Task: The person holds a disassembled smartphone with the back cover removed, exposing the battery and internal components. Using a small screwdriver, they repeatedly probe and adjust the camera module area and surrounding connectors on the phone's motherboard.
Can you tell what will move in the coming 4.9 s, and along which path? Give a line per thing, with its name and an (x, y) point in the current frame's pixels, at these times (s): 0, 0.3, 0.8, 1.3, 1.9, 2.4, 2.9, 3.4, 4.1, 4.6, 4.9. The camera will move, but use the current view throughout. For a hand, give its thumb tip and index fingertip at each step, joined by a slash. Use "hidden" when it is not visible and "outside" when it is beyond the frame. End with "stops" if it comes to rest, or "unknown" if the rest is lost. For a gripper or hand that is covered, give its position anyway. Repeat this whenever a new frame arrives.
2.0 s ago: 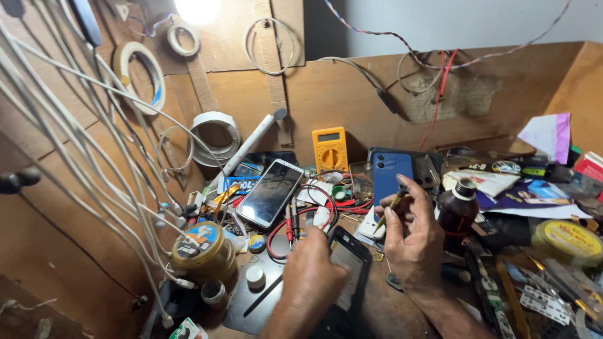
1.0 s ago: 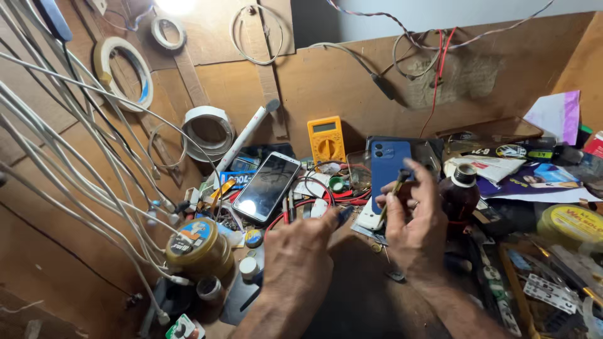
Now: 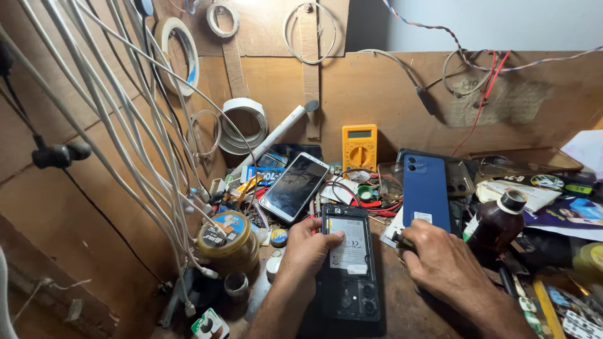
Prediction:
black smartphone with exposed battery: (348, 263) (348, 263) (350, 259) (349, 258) (353, 219) (365, 216) (364, 216) (369, 203) (362, 198) stops
small yellow screwdriver with black cap: (399, 239) (404, 227) (427, 262) (455, 239) (437, 243) (442, 212) (433, 207) (416, 216) (408, 223) stops
left hand: (340, 235)/(338, 224) (340, 235)/(335, 223) (335, 233)/(336, 223) (333, 234)/(335, 222) (316, 215)/(318, 205) (304, 206)/(334, 205) (311, 216)/(333, 209) (323, 215)/(343, 203) (346, 237)/(346, 205) (347, 244)/(346, 205) (347, 246)/(346, 205)
right hand: (412, 255)/(408, 247) (405, 234)/(415, 229) (418, 278)/(423, 260) (438, 244)/(451, 245) (400, 234)/(417, 238) (417, 190)/(416, 195) (411, 190)/(406, 187) (393, 200)/(392, 203) (382, 212)/(374, 210) (383, 216)/(375, 211) (388, 210)/(378, 209)

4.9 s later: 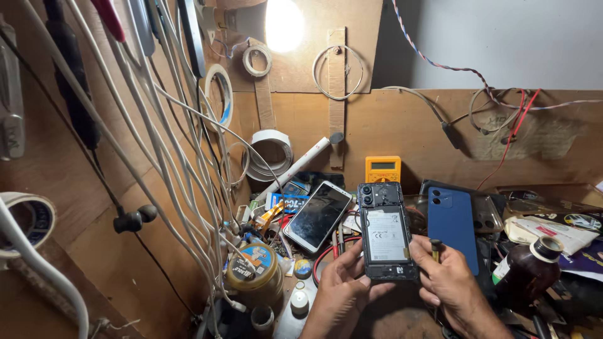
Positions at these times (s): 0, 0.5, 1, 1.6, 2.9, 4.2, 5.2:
black smartphone with exposed battery: (385, 232) (385, 231) (378, 238) (377, 242) (376, 239) (355, 243) (355, 242)
small yellow screwdriver with black cap: (436, 260) (438, 261) (434, 262) (434, 264) (433, 262) (422, 246) (385, 264)
left hand: (371, 282)/(370, 238) (368, 262)/(365, 241) (365, 257)/(367, 239) (361, 256)/(369, 240) (358, 255)/(364, 238) (322, 238)/(356, 228) (324, 240)/(349, 230)
right hand: (413, 245)/(401, 241) (413, 245)/(401, 242) (409, 244)/(399, 246) (406, 250)/(399, 256) (406, 250)/(394, 250) (428, 242)/(432, 229) (381, 267)/(399, 237)

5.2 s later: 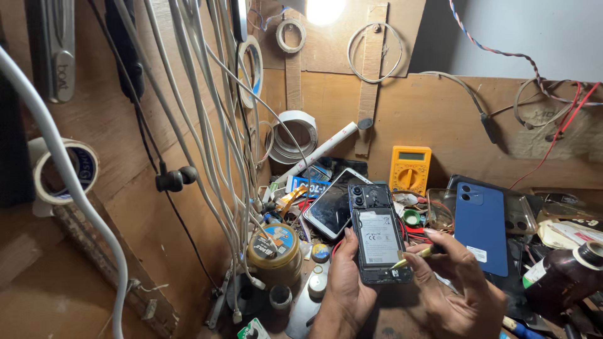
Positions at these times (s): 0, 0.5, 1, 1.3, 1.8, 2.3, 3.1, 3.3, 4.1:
black smartphone with exposed battery: (378, 234) (382, 233) (392, 261) (399, 276) (408, 290) stops
small yellow screwdriver with black cap: (416, 257) (470, 252) (446, 271) (453, 279) (473, 236) (461, 242) (458, 243) (455, 243) (446, 243)
left hand: (345, 229)/(372, 221) (352, 228)/(375, 218) (357, 225)/(394, 227) (401, 252)/(391, 227) (407, 273)/(392, 234) (406, 273)/(390, 232) (407, 272)/(393, 234) stops
right hand: (409, 261)/(434, 231) (478, 241)/(496, 224) (424, 267)/(427, 281) (434, 292)/(449, 305) (465, 237)/(462, 225) (451, 245)/(489, 213) (450, 245)/(487, 213) (441, 247)/(476, 212) (429, 257)/(458, 215)

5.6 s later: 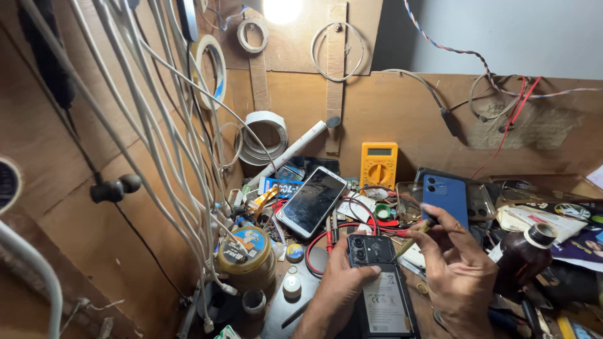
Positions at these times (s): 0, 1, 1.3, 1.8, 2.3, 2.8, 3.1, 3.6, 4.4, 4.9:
small yellow screwdriver with black cap: (414, 237) (415, 236) (418, 235) (414, 232) (407, 223) (408, 224) (408, 222) (416, 224) (407, 224) (401, 225)
left hand: (376, 269)/(369, 235) (377, 269)/(370, 234) (377, 269)/(371, 237) (374, 267)/(369, 235) (374, 253)/(363, 226) (374, 248)/(364, 226) (371, 244)/(365, 227) (369, 246)/(364, 226) (374, 259)/(371, 231) (375, 260)/(373, 230)
right hand: (415, 234)/(426, 206) (409, 232)/(425, 203) (409, 234)/(426, 205) (419, 229)/(430, 196) (408, 216)/(422, 185) (402, 221)/(420, 192) (399, 227)/(419, 192) (425, 220)/(437, 190) (403, 226)/(425, 193) (394, 231)/(417, 195)

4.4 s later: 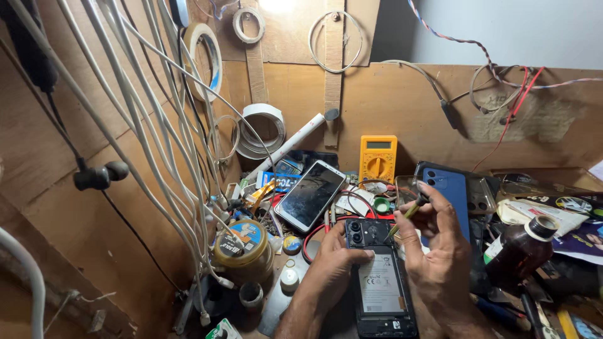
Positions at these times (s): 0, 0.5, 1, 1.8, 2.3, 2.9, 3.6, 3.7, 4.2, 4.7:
small yellow screwdriver with black cap: (404, 218) (398, 219) (398, 220) (389, 220) (388, 221) (409, 214) (404, 214) (400, 215) (389, 217) (388, 218)
right hand: (400, 220)/(422, 186) (390, 225)/(414, 188) (390, 225)/(413, 190) (385, 227)/(401, 189) (380, 228)/(395, 190) (410, 218)/(437, 181) (398, 218)/(428, 182) (394, 220)/(422, 184) (379, 228)/(398, 192) (382, 230)/(400, 185)

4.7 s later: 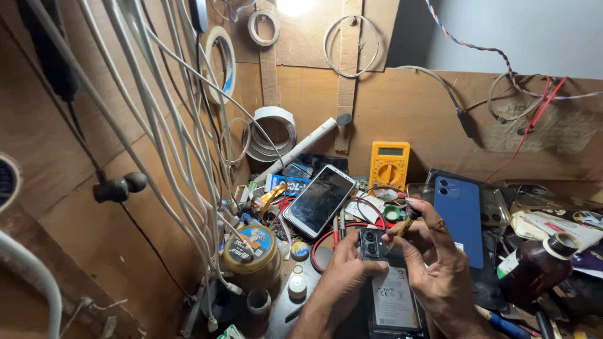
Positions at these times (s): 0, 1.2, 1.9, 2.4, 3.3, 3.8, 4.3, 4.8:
right hand: (394, 242)/(414, 197) (388, 242)/(417, 197) (396, 234)/(414, 197) (405, 232)/(417, 198) (401, 221)/(416, 193) (408, 224)/(420, 192) (400, 226)/(418, 193) (410, 220)/(421, 186)

